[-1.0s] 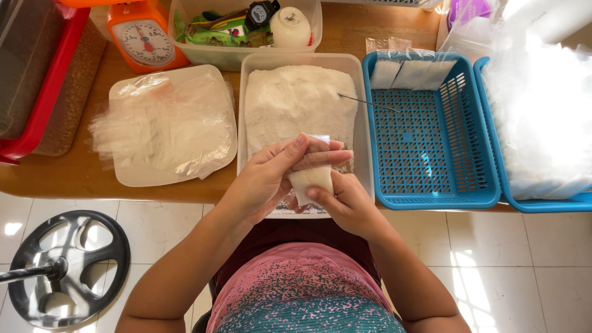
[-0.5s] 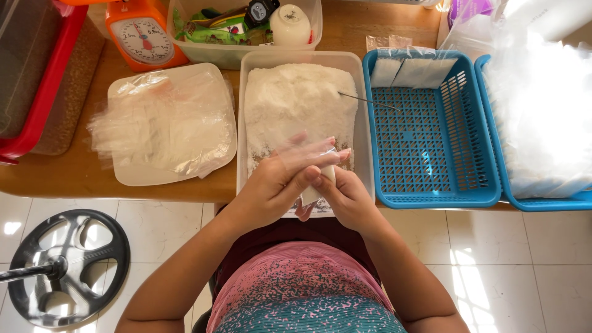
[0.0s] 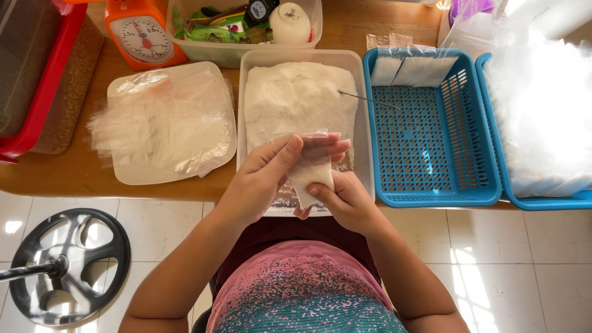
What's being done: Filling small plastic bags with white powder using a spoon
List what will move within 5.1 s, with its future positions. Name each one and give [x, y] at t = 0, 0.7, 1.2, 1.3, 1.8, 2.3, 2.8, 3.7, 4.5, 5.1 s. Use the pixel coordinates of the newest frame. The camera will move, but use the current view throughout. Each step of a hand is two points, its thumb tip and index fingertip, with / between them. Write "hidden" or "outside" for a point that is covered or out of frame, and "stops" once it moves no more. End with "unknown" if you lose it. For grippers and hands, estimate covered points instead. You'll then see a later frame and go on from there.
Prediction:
small clear plastic bag of white powder: [311, 172] [328, 172] [332, 146] [339, 136] [426, 43] [397, 67] [395, 62] [390, 69] [384, 67] [384, 67]
left hand: [298, 137]/[334, 138] [329, 171]/[355, 189] [322, 165]/[337, 158] [322, 166]/[336, 160] [290, 124]/[294, 104] [290, 126]/[295, 108] [293, 131]/[297, 111] [293, 134]/[301, 115] [209, 116]/[204, 109] [220, 101]/[210, 85]
right hand: [306, 188]/[304, 202] [328, 157]/[303, 140] [333, 108]/[317, 103] [347, 101]/[326, 95] outside/[440, 5] [408, 31]/[397, 33] [410, 15]/[401, 16] [374, 96]/[378, 94] [368, 139]/[367, 133] [346, 166]/[344, 148]

